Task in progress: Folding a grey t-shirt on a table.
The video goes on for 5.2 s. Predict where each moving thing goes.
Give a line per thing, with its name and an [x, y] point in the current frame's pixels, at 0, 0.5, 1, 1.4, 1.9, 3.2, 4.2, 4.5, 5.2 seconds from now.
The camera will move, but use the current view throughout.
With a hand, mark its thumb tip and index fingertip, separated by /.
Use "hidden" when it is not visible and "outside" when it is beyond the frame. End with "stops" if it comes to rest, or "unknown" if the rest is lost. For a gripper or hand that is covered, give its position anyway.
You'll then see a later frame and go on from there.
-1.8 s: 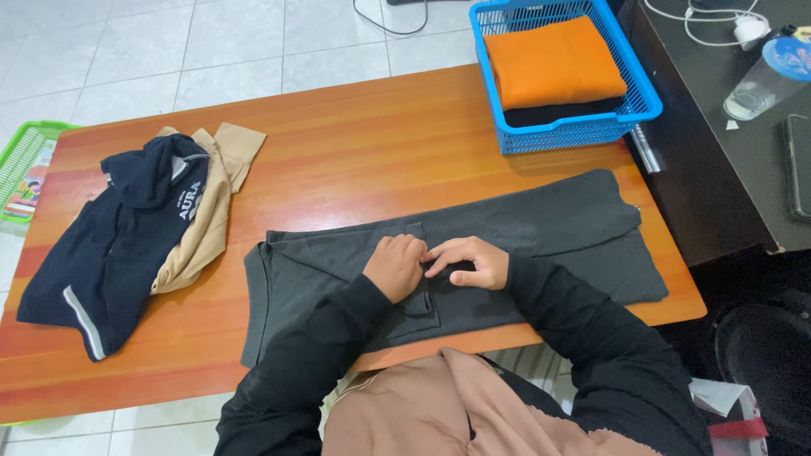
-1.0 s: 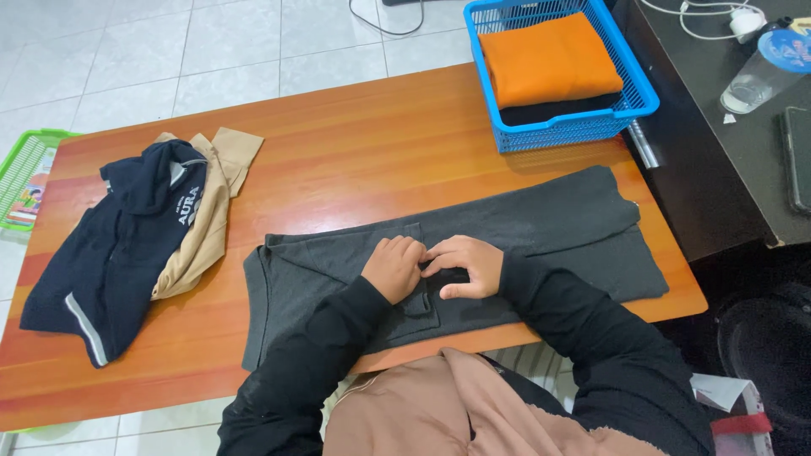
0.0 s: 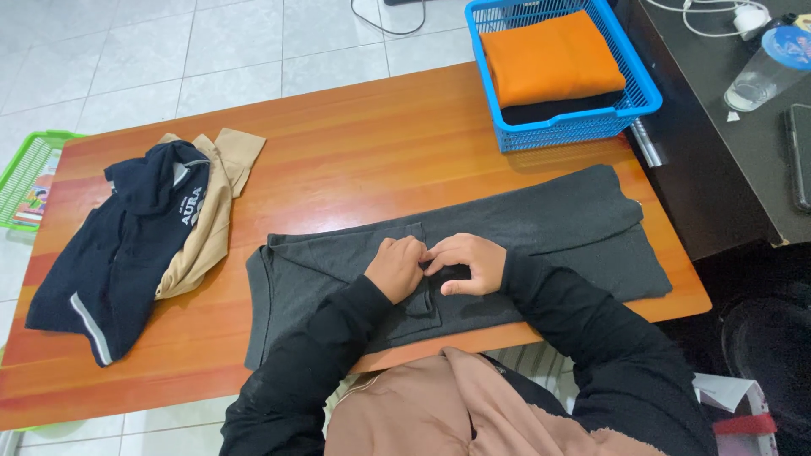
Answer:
left hand: [418, 264]/[420, 258] [421, 259]/[424, 226] [416, 254]/[416, 228] [417, 256]/[415, 248] [415, 255]/[417, 248] [414, 255]/[416, 248] [413, 249]/[417, 242] [416, 253]/[425, 239] [415, 253]/[404, 247]
right hand: [444, 294]/[434, 276] [447, 286]/[444, 270] [448, 286]/[439, 268] [453, 286]/[450, 280] [460, 274]/[464, 284] [475, 248]/[461, 285] [459, 273]/[453, 286] [459, 273]/[448, 283] [452, 274]/[438, 274]

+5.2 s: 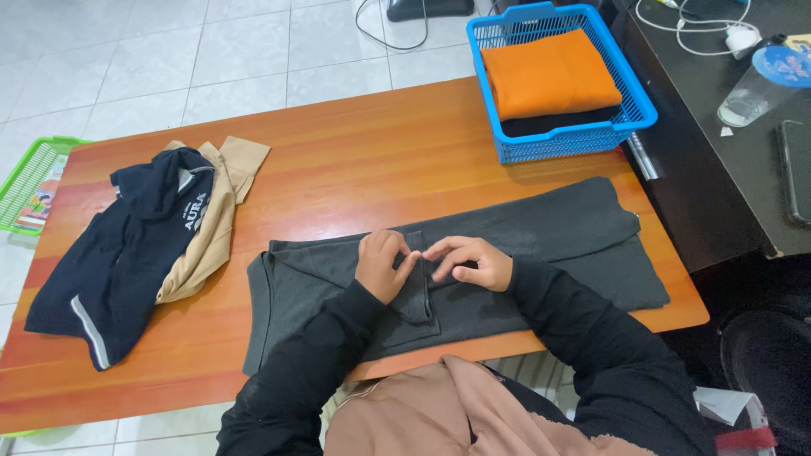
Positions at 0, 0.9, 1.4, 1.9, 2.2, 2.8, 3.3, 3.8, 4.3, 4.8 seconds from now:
left hand: [416, 258]/[406, 252] [426, 273]/[414, 264] [420, 264]/[414, 257] [416, 264]/[413, 258] [412, 263]/[413, 259] [411, 261]/[413, 253] [411, 263]/[412, 259] [410, 259]/[409, 256] [412, 264]/[408, 263] [412, 270]/[412, 268]
right hand: [452, 278]/[439, 278] [445, 289]/[431, 269] [448, 287]/[427, 262] [451, 276]/[422, 252] [461, 271]/[421, 257] stops

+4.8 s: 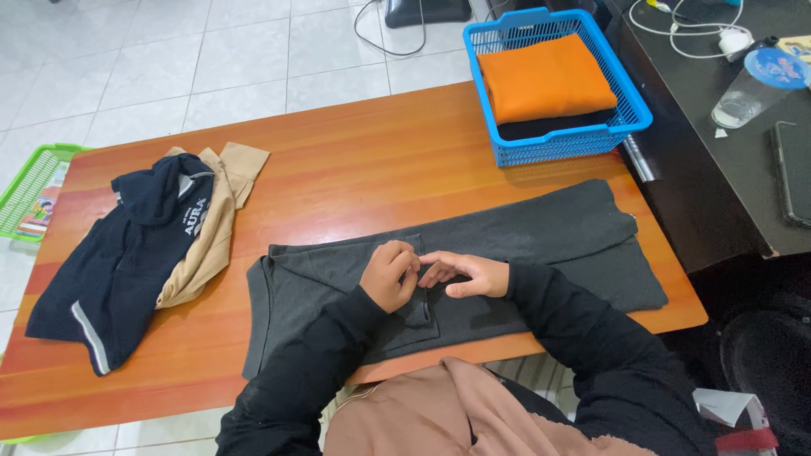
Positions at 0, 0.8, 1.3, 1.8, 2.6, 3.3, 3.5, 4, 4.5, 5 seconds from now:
left hand: [411, 272]/[412, 271] [411, 271]/[412, 269] [416, 281]/[422, 278] [417, 278]/[421, 273] [413, 278]/[418, 272] [411, 273]/[415, 267] [412, 275]/[415, 266] [413, 275]/[415, 270] [412, 270]/[409, 268] [434, 298]/[441, 294]
right hand: [448, 293]/[419, 261] [444, 297]/[418, 268] [444, 298]/[423, 278] [444, 296]/[423, 277] [443, 296]/[420, 274] [443, 296]/[417, 268] [444, 297]/[419, 271] [444, 296]/[419, 270] [443, 293]/[418, 268] [438, 286]/[422, 276]

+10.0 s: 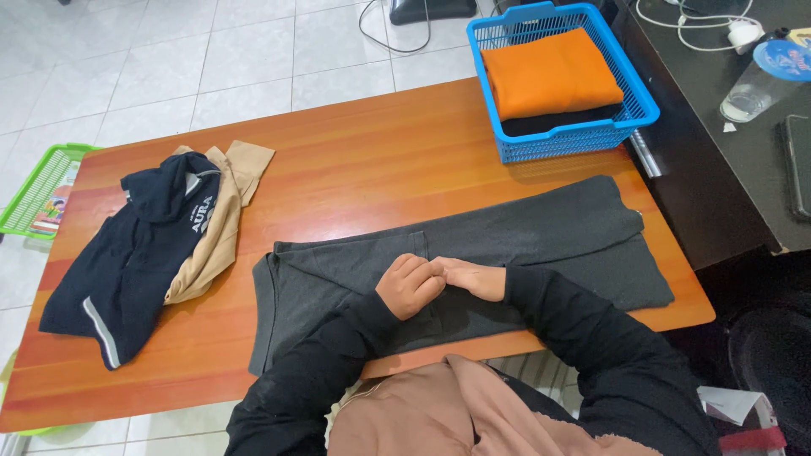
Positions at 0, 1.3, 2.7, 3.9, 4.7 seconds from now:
left hand: [441, 284]/[439, 281] [431, 273]/[429, 271] [445, 289]/[449, 287] [442, 289]/[449, 288] [443, 291]/[454, 297]

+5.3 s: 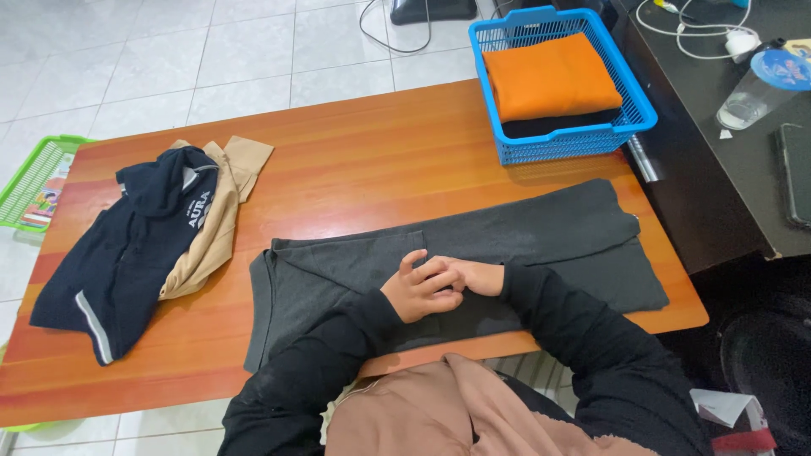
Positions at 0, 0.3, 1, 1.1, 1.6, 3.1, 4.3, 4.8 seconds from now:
grey t-shirt: [459, 279] [459, 279] [459, 279] [459, 279] [459, 279] [448, 204] [410, 207] [400, 246]
left hand: [446, 292]/[455, 300] [447, 293]/[456, 300] [444, 291]/[453, 299] [445, 289]/[452, 299] [443, 288]/[450, 298] [365, 223]/[368, 197] [371, 353]/[381, 332] [362, 366]/[373, 357]
right hand: [442, 288]/[425, 285] [442, 286]/[428, 284] [448, 287]/[427, 285] [449, 290]/[426, 288] [445, 291]/[422, 282] [531, 263]/[505, 246] [507, 316]/[480, 313] [495, 334]/[487, 326]

